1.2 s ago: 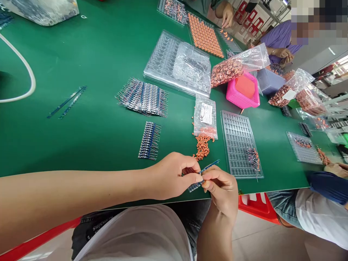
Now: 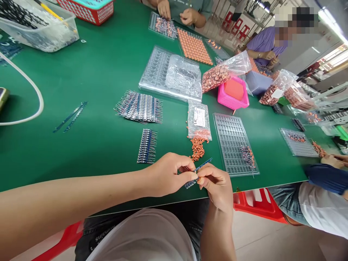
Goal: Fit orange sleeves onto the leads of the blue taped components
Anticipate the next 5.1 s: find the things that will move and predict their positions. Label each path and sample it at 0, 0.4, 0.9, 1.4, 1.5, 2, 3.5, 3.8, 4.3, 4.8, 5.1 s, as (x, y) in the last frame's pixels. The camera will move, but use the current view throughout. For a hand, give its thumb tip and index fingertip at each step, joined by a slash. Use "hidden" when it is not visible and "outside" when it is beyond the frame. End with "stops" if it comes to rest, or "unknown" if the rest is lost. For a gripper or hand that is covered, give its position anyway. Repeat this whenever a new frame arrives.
blue taped component strip: (197, 174) (198, 170) (198, 169) (199, 185) (198, 189) (193, 154) (193, 150) (193, 150) (193, 150) (193, 151) (195, 157)
left hand: (197, 175)/(192, 181) (197, 171)/(195, 177) (196, 171)/(195, 176) (196, 185)/(193, 192) (196, 188)/(194, 194) (194, 156)/(192, 161) (193, 153)/(191, 157) (192, 154)/(190, 157) (193, 153)/(191, 157) (193, 154)/(191, 158) (195, 160)/(196, 162)
right hand: (198, 179)/(199, 177) (201, 176)/(200, 174) (204, 175)/(201, 174) (204, 191)/(202, 188) (205, 192)/(203, 190) (257, 152)/(255, 152) (203, 167)/(199, 167) (205, 173)/(201, 170) (204, 174)/(200, 170) (201, 172)/(197, 169) (205, 170)/(202, 172)

